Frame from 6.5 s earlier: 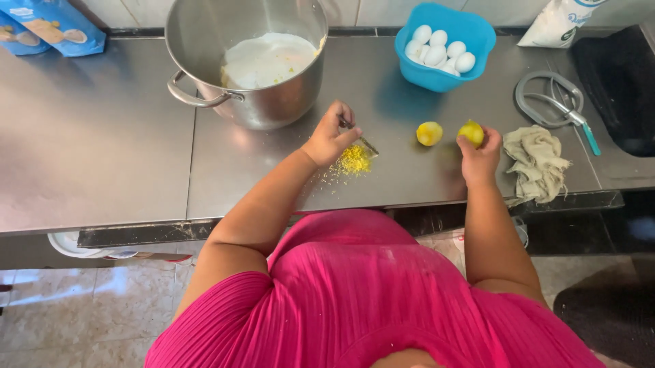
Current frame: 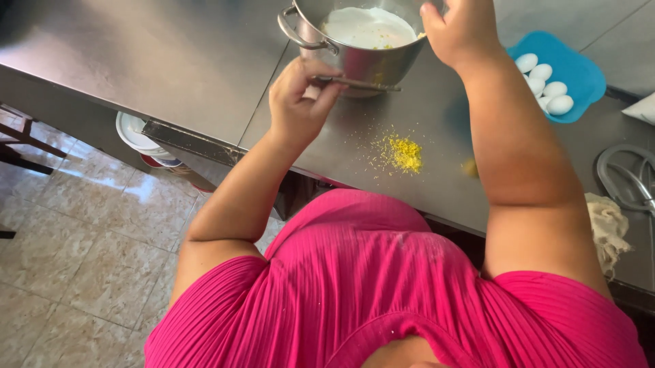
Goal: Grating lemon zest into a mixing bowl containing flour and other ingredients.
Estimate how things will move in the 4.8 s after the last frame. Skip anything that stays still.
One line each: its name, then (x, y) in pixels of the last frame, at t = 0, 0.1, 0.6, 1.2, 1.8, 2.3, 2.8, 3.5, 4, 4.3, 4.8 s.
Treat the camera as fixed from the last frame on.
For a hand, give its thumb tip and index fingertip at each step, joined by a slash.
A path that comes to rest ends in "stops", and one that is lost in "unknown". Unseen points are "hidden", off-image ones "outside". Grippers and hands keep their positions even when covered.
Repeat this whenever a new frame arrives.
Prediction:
narrow metal zester: (355, 83) (352, 97) (377, 133) (386, 125) (419, 127) (413, 142) (402, 146) (470, 58) outside outside outside
pile of yellow lemon zest: (404, 154) (404, 154) (404, 154) (404, 154) (404, 154) (405, 152) (400, 152) (464, 60) (346, 23) stops
left hand: (342, 77)/(336, 74) (337, 93)/(329, 89) (357, 132)/(348, 125) (336, 142)/(328, 132) (338, 148)/(334, 139) (393, 171)/(392, 139) (397, 161)/(400, 143) (457, 79)/(467, 53) unknown

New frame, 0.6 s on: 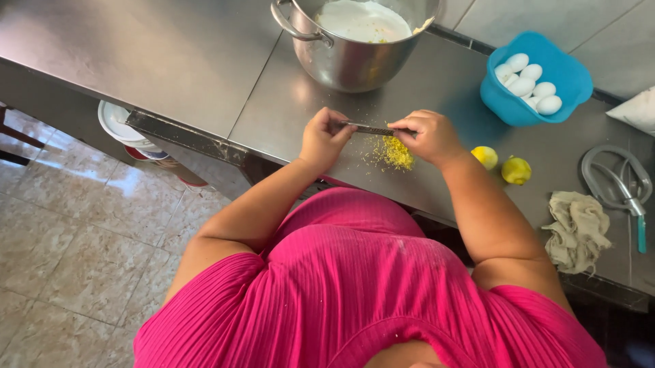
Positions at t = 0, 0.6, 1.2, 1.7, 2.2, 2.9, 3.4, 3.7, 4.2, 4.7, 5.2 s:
narrow metal zester: (372, 130) (380, 123) (413, 125) (407, 140) (396, 144) (467, 57) outside outside outside outside outside
pile of yellow lemon zest: (396, 152) (396, 152) (396, 152) (400, 150) (394, 150) (463, 59) (345, 14) stops
left hand: (352, 129)/(343, 122) (331, 139)/(323, 129) (332, 144)/(329, 135) (387, 169)/(386, 136) (390, 159)/(394, 141) (453, 77)/(463, 52) unknown
right hand: (395, 130)/(393, 125) (408, 114)/(403, 113) (438, 144)/(433, 136) (415, 167)/(418, 162) (398, 168)/(404, 162) (463, 89)/(467, 77) outside outside outside outside (425, 21)/(404, 17)

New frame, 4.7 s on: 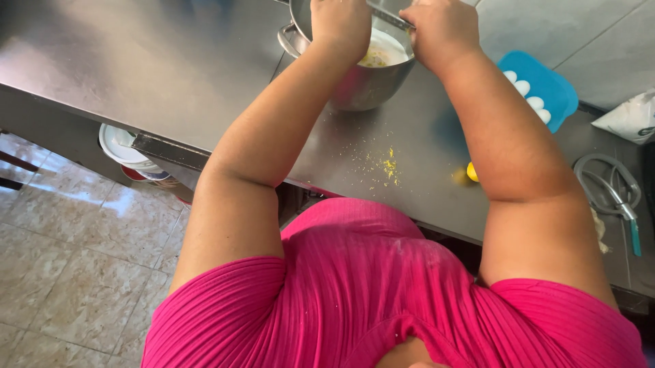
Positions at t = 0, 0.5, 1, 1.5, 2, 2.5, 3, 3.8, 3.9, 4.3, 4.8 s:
narrow metal zester: (385, 15) (383, 27) (438, 72) (392, 118) (376, 166) (376, 171) (415, 136) (383, 168) (388, 172) (436, 148) outside
left hand: (347, 44)/(356, 37) (368, 51)/(348, 17) (352, 81)/(346, 36) (316, 143)/(308, 123) (315, 143)/(305, 127) (313, 143)/(303, 129) (338, 159)/(327, 142) (385, 184)/(376, 174) (387, 181)/(378, 171) (429, 147)/(427, 125) (410, 12)/outside
right hand: (421, 26)/(409, 20) (429, 52)/(408, 49) (462, 96)/(457, 86) (415, 125)/(411, 121) (406, 155)/(402, 157) (404, 155)/(397, 157) (434, 154)/(430, 144) (393, 189)/(392, 174) (394, 189)/(395, 173) (437, 158)/(443, 137) (427, 3)/outside

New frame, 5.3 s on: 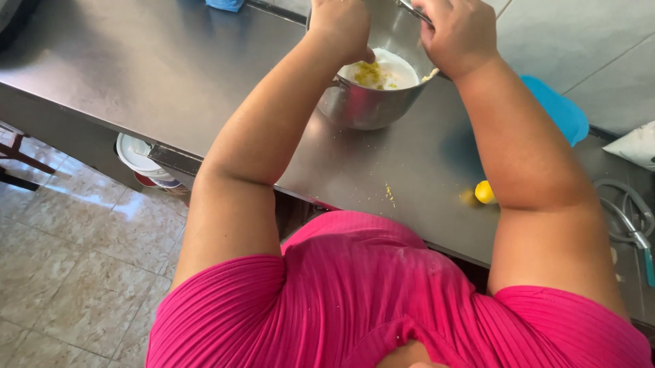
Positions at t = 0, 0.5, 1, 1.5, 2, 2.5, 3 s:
narrow metal zester: (408, 8) (399, 61) (471, 88) (474, 166) (462, 180) (466, 182) (472, 185)
left hand: (375, 59)/(358, 39) (365, 68)/(356, 47) (384, 117)/(387, 103) (406, 187)/(398, 160) (407, 204)/(401, 190) (382, 197)/(382, 201) (360, 50)/(382, 24)
right hand: (433, 24)/(418, 9) (444, 79)/(431, 85) (484, 112)/(487, 103) (475, 201)/(485, 199) (467, 211)/(477, 211) (470, 212)/(480, 212) (472, 219)/(481, 223)

